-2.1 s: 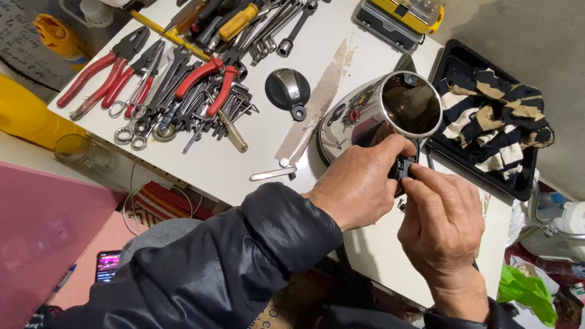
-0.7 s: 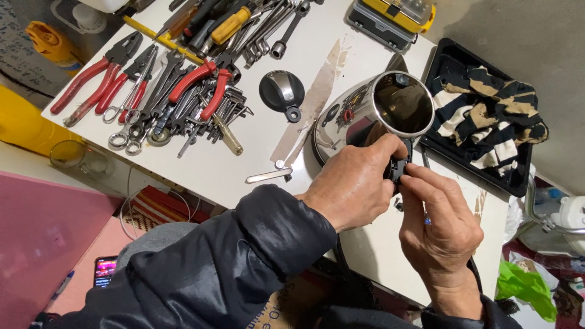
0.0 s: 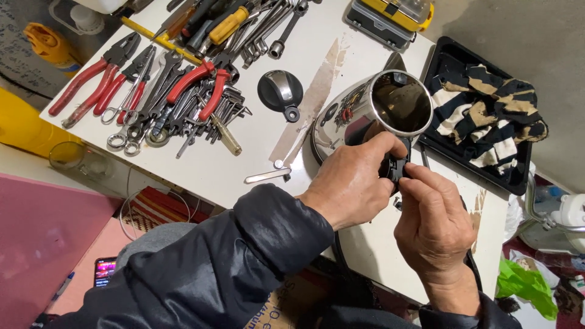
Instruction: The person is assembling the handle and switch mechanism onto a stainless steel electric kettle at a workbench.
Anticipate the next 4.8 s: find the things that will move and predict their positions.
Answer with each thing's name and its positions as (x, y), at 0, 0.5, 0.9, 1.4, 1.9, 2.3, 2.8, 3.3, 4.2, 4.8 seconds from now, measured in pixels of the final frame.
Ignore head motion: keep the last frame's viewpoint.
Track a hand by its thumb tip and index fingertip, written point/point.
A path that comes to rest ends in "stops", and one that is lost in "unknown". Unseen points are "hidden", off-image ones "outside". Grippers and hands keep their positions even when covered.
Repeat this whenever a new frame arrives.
stainless steel electric kettle: (374, 113) (373, 113) (374, 115) (371, 116) (371, 115) (373, 114) (375, 112) (376, 108) (379, 96) (387, 100)
left hand: (384, 183)/(400, 155) (385, 181)/(401, 156) (382, 180)/(400, 152) (382, 179)/(399, 154) (383, 179)/(399, 152) (388, 182)/(400, 154) (386, 182)/(398, 149) (385, 177)/(399, 145) (387, 159)/(401, 141) (404, 170)/(405, 154)
right hand: (410, 182)/(405, 182) (407, 186)/(404, 183) (408, 181)/(401, 173) (405, 184)/(400, 174) (407, 179)/(401, 174) (404, 179)/(406, 170) (405, 182)/(408, 174) (411, 179)/(407, 173) (403, 179)/(407, 175) (406, 181)/(412, 172)

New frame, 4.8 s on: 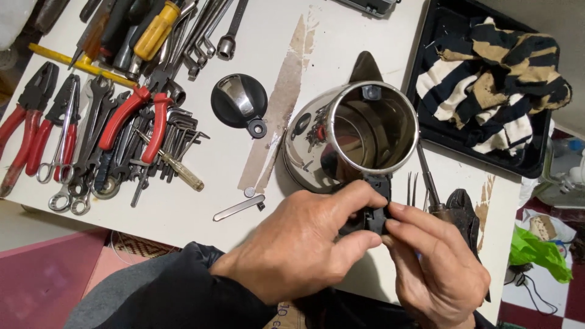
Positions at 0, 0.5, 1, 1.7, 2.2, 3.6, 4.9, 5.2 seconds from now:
stainless steel electric kettle: (353, 137) (362, 139) (364, 139) (364, 142) (365, 141) (365, 144) (358, 145) (358, 145)
left hand: (377, 240)/(381, 206) (379, 238)/(387, 205) (378, 237)/(386, 205) (380, 233)/(388, 206) (384, 243)/(388, 205) (385, 246)/(389, 202) (366, 242)/(382, 186) (369, 241)/(384, 195)
right hand: (386, 234)/(391, 225) (385, 242)/(420, 207) (385, 239)/(412, 204) (383, 234)/(392, 201) (390, 234)/(394, 203) (385, 237)/(397, 196) (379, 239)/(391, 223) (379, 237)/(389, 223)

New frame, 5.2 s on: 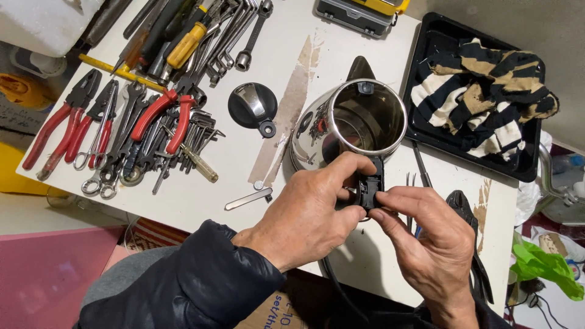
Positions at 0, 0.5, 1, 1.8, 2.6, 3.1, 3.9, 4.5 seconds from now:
stainless steel electric kettle: (351, 128) (350, 131) (346, 132) (343, 134) (339, 137) (342, 138) (343, 138) (348, 137)
left hand: (361, 210)/(374, 171) (358, 208)/(371, 174) (355, 210)/(368, 174) (353, 212)/(368, 176) (354, 211)/(367, 176) (355, 211)/(371, 183) (358, 212)/(372, 187) (373, 186)/(349, 182)
right hand: (371, 212)/(379, 198) (382, 209)/(378, 204) (385, 208)/(376, 206) (377, 210)/(372, 201) (375, 208)/(371, 205) (374, 211)/(370, 208) (373, 207)/(371, 212) (373, 216)/(375, 203)

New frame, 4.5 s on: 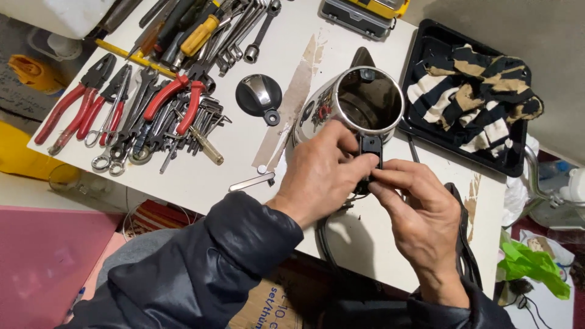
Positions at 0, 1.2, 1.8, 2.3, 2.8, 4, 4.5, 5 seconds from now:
left hand: (374, 155)/(352, 154) (377, 161)/(353, 146) (376, 159)/(354, 152) (377, 167)/(357, 156) (377, 164)/(361, 155) (374, 177)/(360, 157) (368, 194)/(366, 162) (371, 194)/(364, 159)
right hand: (373, 187)/(375, 174) (374, 182)/(381, 170) (371, 184)/(380, 165) (374, 183)/(380, 165) (374, 183)/(379, 165) (376, 186)/(382, 176) (379, 185)/(382, 179) (385, 185)/(385, 183)

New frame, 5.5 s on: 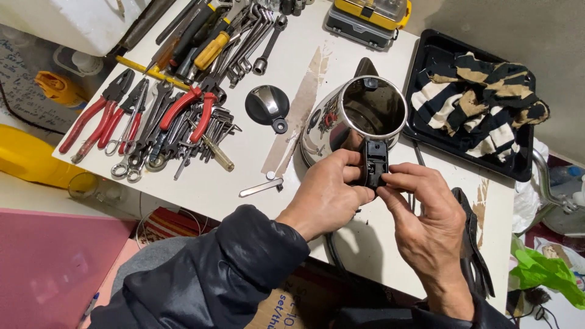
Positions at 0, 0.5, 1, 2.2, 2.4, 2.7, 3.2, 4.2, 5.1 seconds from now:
small black plastic switch piece: (376, 172) (375, 172) (375, 172) (389, 169) (395, 166) (399, 163) (400, 164) (380, 175) (377, 171)
left hand: (374, 194)/(368, 161) (373, 194)/(367, 160) (372, 195)/(366, 161) (372, 193)/(365, 162) (371, 193)/(364, 161) (371, 193)/(365, 161) (371, 193)/(366, 162) (372, 194)/(369, 163) (374, 179)/(369, 164)
right hand: (381, 189)/(386, 177) (385, 188)/(383, 174) (387, 185)/(383, 179) (399, 178)/(400, 169) (406, 174)/(406, 168) (410, 173)/(409, 170) (411, 175)/(410, 171) (394, 182)/(393, 180) (385, 184)/(386, 183)

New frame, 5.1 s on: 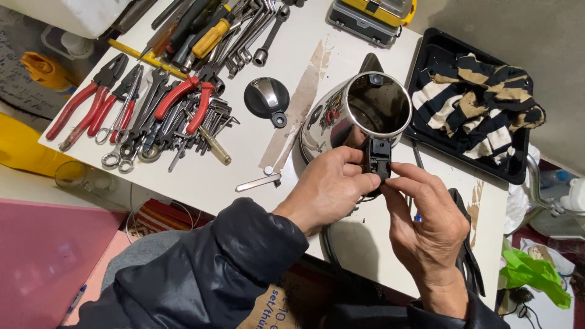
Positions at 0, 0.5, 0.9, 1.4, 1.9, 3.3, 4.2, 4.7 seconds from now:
small black plastic switch piece: (380, 169) (380, 169) (381, 168) (380, 167) (380, 167) (397, 186) stops
left hand: (378, 177)/(371, 161) (379, 187)/(372, 161) (380, 184)/(374, 162) (380, 183)/(374, 161) (380, 180)/(377, 160) (387, 189)/(387, 182) (395, 175)/(405, 166) (397, 177)/(404, 175)
right hand: (387, 183)/(389, 182) (385, 184)/(390, 156) (386, 180)/(392, 155) (386, 182)/(390, 155) (386, 181)/(390, 154) (394, 203)/(416, 182) (399, 207)/(410, 178) (415, 193)/(417, 171)

